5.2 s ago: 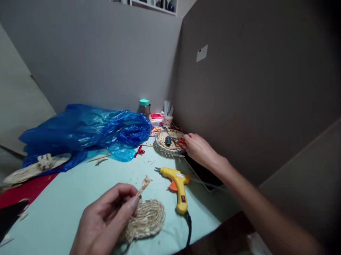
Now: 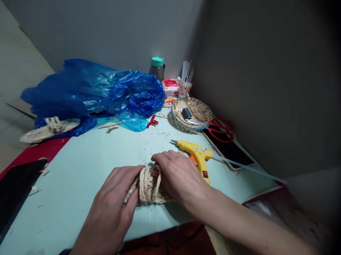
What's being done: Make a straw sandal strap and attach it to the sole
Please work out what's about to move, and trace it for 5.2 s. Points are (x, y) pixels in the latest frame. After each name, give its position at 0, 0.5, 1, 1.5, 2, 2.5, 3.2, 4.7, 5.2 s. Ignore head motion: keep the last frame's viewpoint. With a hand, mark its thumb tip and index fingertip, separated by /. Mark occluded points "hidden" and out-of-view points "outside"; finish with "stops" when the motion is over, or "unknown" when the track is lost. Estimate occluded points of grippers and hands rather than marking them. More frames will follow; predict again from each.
woven straw sandal sole: (150, 189) (150, 191) (151, 205) (161, 208) (161, 205) (161, 201) (164, 203) (159, 207) (161, 210)
braided straw strap: (149, 184) (149, 192) (149, 212) (150, 225) (153, 220) (152, 215) (152, 217) (156, 221) (157, 220)
left hand: (141, 183)/(147, 171) (145, 186)/(146, 176) (149, 197)/(148, 182) (148, 206)/(150, 195) (150, 206)/(154, 198) (150, 204)/(155, 195) (152, 206)/(156, 196) (152, 210)/(158, 192) (150, 205)/(160, 189)
right hand: (162, 171)/(157, 171) (160, 180)/(151, 173) (157, 194)/(151, 193) (169, 244)/(157, 248) (173, 241)/(167, 235) (164, 228)/(161, 233) (163, 228)/(168, 212) (173, 213)/(162, 217) (170, 200)/(158, 199)

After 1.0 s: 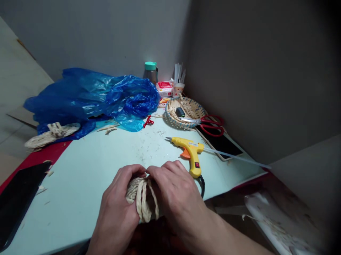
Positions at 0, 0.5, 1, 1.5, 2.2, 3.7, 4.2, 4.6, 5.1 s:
woven straw sandal sole: (148, 193) (156, 193) (156, 193) (156, 189) (159, 190) (154, 193) (156, 195) (158, 200) (174, 214)
braided straw strap: (146, 199) (146, 208) (149, 206) (148, 201) (148, 202) (152, 205) (152, 204) (155, 206) (162, 213)
left hand: (145, 187)/(144, 174) (145, 195)/(146, 184) (147, 195)/(149, 187) (147, 193)/(150, 184) (149, 195)/(152, 185) (149, 199)/(153, 182) (147, 194)/(155, 179) (152, 192)/(158, 173) (168, 189)/(186, 176)
right hand: (152, 183)/(147, 182) (163, 221)/(151, 223) (168, 222)/(162, 217) (159, 211)/(157, 215) (158, 210)/(162, 196) (164, 194)/(156, 201) (162, 184)/(153, 186) (162, 191)/(157, 189) (174, 195)/(169, 192)

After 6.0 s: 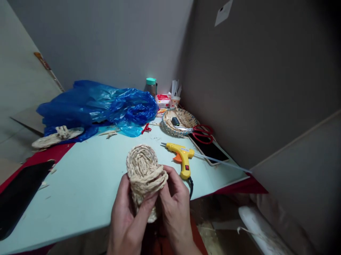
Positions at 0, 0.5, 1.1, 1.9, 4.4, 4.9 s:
woven straw sandal sole: (144, 181) (139, 187) (137, 185) (139, 189) (138, 174) (135, 179)
braided straw strap: (149, 182) (142, 188) (137, 196) (140, 201) (135, 182) (133, 187)
left hand: (157, 184)/(145, 164) (153, 188)/(139, 167) (149, 187)/(137, 168) unknown
right hand: (158, 175)/(153, 171) (159, 183)/(158, 180) (157, 189)/(154, 186) (159, 192)/(147, 167) (155, 172)/(150, 173) (156, 179)/(149, 179)

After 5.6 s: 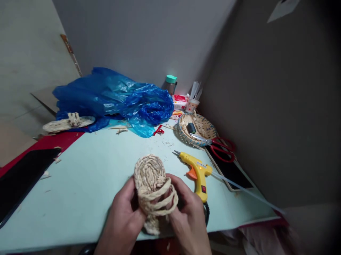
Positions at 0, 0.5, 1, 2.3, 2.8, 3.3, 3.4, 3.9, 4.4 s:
woven straw sandal sole: (151, 193) (157, 195) (152, 200) (132, 189) (137, 199) (138, 197) stops
braided straw strap: (158, 198) (157, 187) (151, 188) (137, 180) stops
left hand: (161, 198)/(154, 172) (126, 187)/(126, 176) (144, 196)/(144, 183) (132, 183)/(143, 177) (126, 187)/(131, 176) (130, 185)/(134, 181) (127, 183)/(136, 180) (124, 180)/(133, 175) (134, 187)/(133, 165)
right hand: (163, 193)/(159, 179) (162, 184)/(160, 181) (159, 187)/(159, 184) unknown

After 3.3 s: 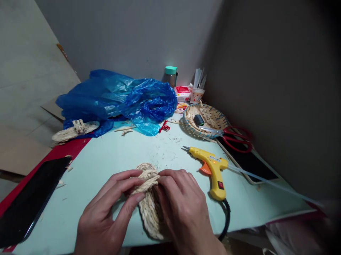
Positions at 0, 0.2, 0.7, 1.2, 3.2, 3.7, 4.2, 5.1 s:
woven straw sandal sole: (151, 200) (151, 200) (152, 199) (151, 198) (161, 229) (167, 231) (152, 231) (156, 217)
braided straw strap: (147, 182) (148, 181) (149, 181) (148, 182) (158, 249) outside outside (148, 240)
left hand: (141, 189)/(145, 185) (137, 187)/(146, 183) (134, 185)/(142, 178) (145, 189)/(141, 167) (157, 226)/(161, 222) unknown
right hand: (161, 184)/(156, 185) (162, 183)/(156, 185) (165, 183)/(162, 187) (164, 183)/(161, 185) (171, 244)/(160, 232) outside/(173, 240) outside outside/(155, 240)

